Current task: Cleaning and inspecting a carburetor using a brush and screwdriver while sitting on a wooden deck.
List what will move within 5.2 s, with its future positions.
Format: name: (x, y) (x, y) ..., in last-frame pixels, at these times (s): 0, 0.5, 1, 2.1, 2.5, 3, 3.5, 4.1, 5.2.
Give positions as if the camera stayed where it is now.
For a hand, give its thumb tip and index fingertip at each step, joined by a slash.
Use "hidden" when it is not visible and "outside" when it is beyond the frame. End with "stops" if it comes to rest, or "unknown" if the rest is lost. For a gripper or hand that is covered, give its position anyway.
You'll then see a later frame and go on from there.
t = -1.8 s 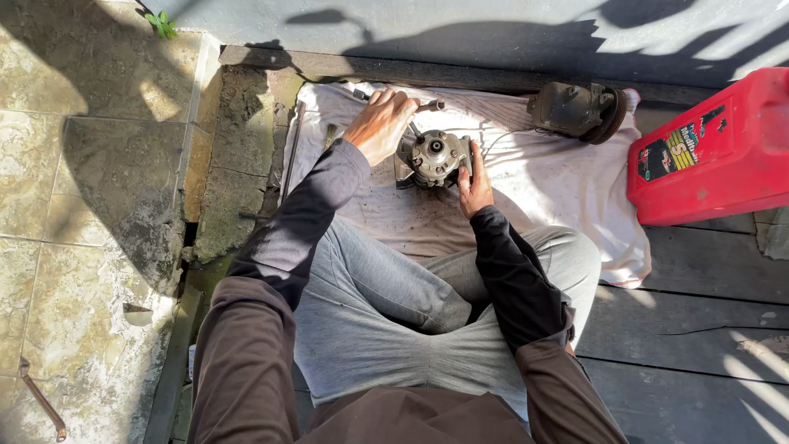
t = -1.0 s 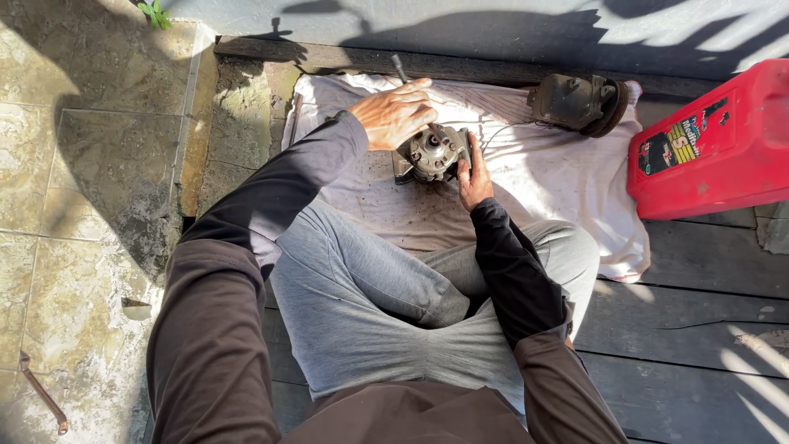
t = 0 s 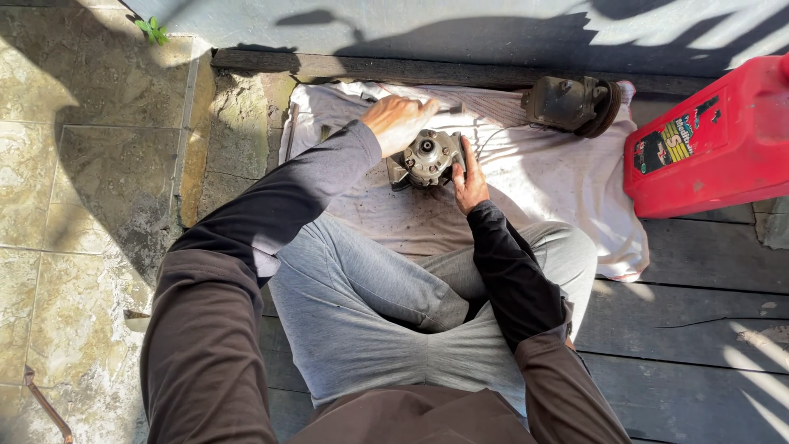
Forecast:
black Y-shaped socket wrench: (412, 110) (413, 110) (402, 113) (420, 99) (426, 102) (431, 105) (430, 108) (434, 105) (429, 94)
left hand: (431, 104)/(423, 103) (422, 113)/(426, 101) (419, 120)/(428, 117) (423, 104)/(442, 92) (430, 106)/(448, 91) (431, 110)/(449, 104) (429, 116)/(446, 116) (444, 115)/(445, 103) (437, 95)/(429, 90)

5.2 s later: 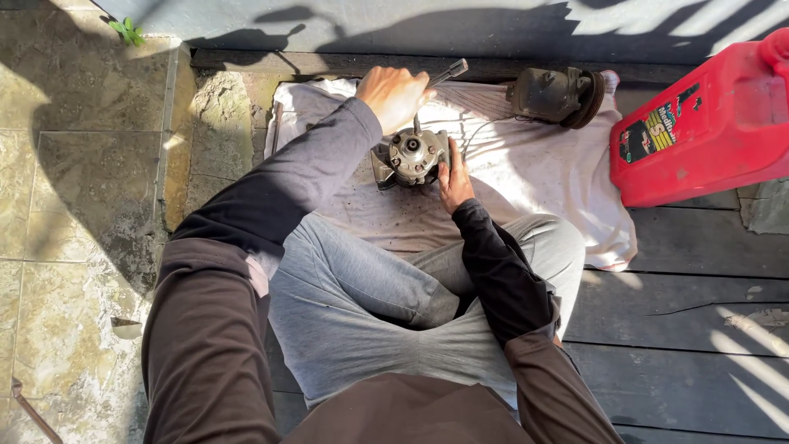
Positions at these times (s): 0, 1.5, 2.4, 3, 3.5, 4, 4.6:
grey metal carburetor body: (414, 158) (420, 170) (419, 160) (419, 165) (420, 167) (422, 169) (426, 173)
black Y-shaped socket wrench: (417, 91) (427, 140) (407, 146) (421, 144) (418, 151) stops
left hand: (424, 92)/(416, 87) (442, 154)/(431, 147) (414, 153)/(407, 147) (433, 159)/(426, 148) (427, 158)/(427, 150) (425, 158)/(430, 146) (427, 158)/(438, 138)
right hand: (440, 161)/(448, 134) (444, 165)/(450, 138) (436, 167)/(447, 136) (433, 167)/(442, 136) (424, 175)/(446, 137) (415, 186)/(441, 140) (413, 189)/(443, 142)

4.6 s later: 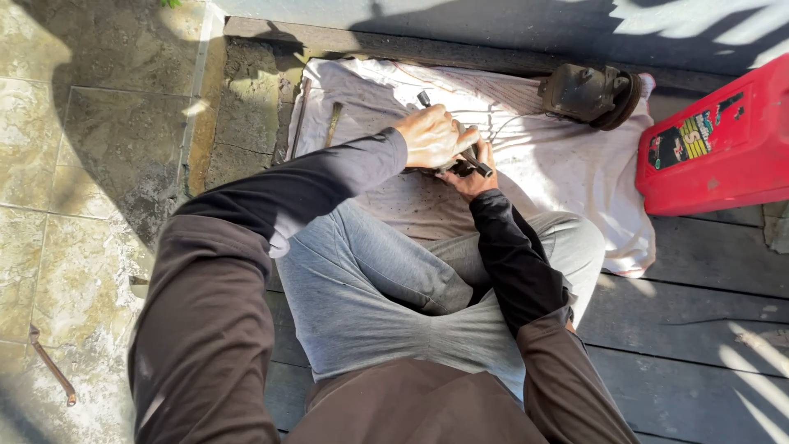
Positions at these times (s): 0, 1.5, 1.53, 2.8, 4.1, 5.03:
grey metal carburetor body: (451, 158) (445, 143) (445, 142) (450, 152) (456, 151) (456, 156)
black Y-shaped socket wrench: (452, 137) (408, 112) (408, 111) (433, 132) (425, 131) (443, 139)
left hand: (456, 143)/(470, 123) (409, 118)/(414, 105) (410, 119)/(413, 106) (438, 133)/(438, 120) (448, 142)/(443, 129) (459, 128)/(444, 147)

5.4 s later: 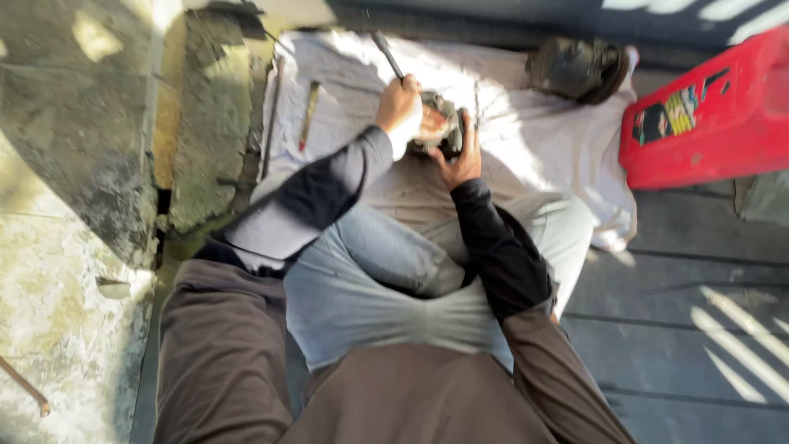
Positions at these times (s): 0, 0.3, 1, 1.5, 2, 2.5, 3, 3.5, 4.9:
grey metal carburetor body: (438, 127) (428, 129) (441, 136) (446, 141) (450, 137) (438, 129) (439, 129) (427, 125) (435, 125)
black Y-shaped socket wrench: (408, 86) (404, 96) (426, 108) (439, 116) (440, 116) (439, 102) (437, 97) (338, 105) (343, 129)
small wooden-handled brush: (308, 116) (308, 116) (308, 116) (308, 116) (308, 116) (308, 116) (308, 116) hidden (343, 82)
left hand: (410, 79)/(420, 89) (408, 87)/(413, 98) (429, 112)/(443, 103) (444, 118)/(452, 113) (455, 124)/(450, 115) (437, 97)/(434, 126) (440, 83)/(439, 101) (338, 95)/(340, 99) (376, 111)/(361, 122)

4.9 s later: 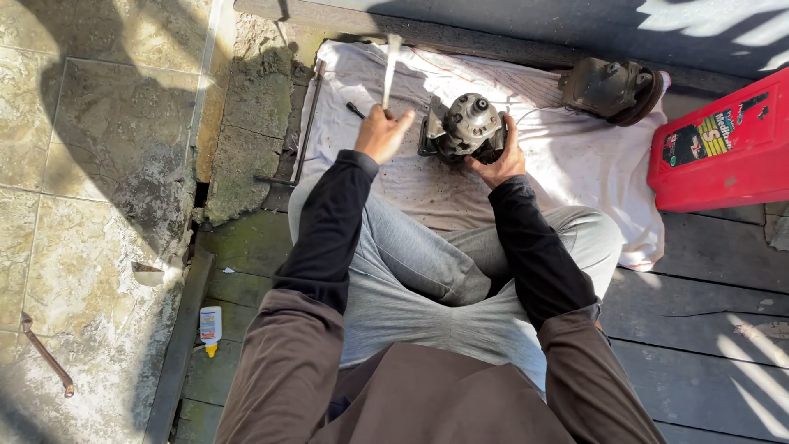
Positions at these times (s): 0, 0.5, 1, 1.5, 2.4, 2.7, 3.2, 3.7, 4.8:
grey metal carburetor body: (466, 130) (478, 110) (476, 131) (482, 139) (486, 140) (487, 138) (461, 137) (467, 137) (473, 144)
small wooden-handled brush: (388, 78) (429, 72) (418, 88) (440, 91) (438, 106) (415, 82) (412, 88) (416, 104) (453, 95)
left hand: (412, 110)/(395, 121) (443, 117)/(435, 111) (434, 136)/(426, 128) (446, 137)/(440, 129) (447, 153)/(447, 146) (440, 116)/(425, 120) (430, 124)/(427, 120) (444, 150)/(438, 136) (461, 87)/(451, 86)
right hand: (461, 156)/(503, 109) (485, 135)/(512, 108) (494, 143)/(508, 116) (497, 150)/(522, 126) (491, 168)/(518, 98) (504, 168)/(508, 100) (463, 161)/(497, 137) (473, 173)/(493, 122) (503, 176)/(498, 127)

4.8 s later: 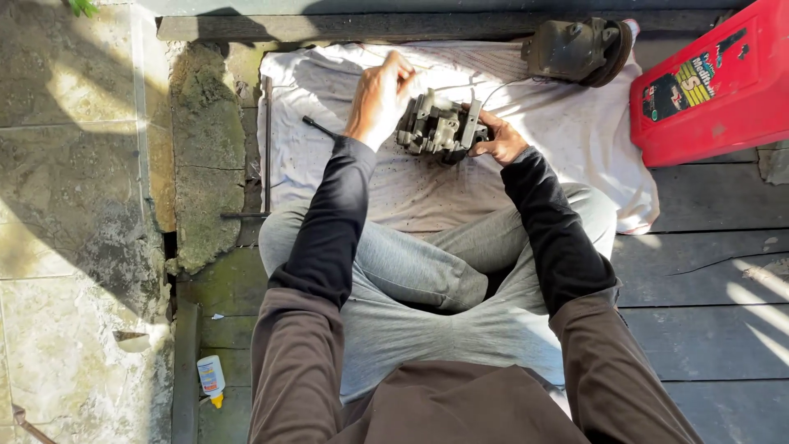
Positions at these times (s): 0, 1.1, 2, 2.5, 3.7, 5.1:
grey metal carburetor body: (441, 127) (450, 122) (451, 116) (456, 113) (454, 125) (449, 126)
small wooden-handled brush: (408, 84) (402, 80) (392, 120) (388, 89) (388, 117) (386, 111)
left hand: (416, 72)/(406, 72) (394, 66)/(388, 61) (380, 102)/(378, 99) (373, 86)/(368, 86) (370, 101)/(378, 103) (377, 94)/(370, 87)
right hand: (476, 155)/(464, 106) (456, 148)/(478, 103) (468, 133)/(482, 96) (473, 120)/(488, 90) (476, 119)/(492, 95) (457, 159)/(480, 96)

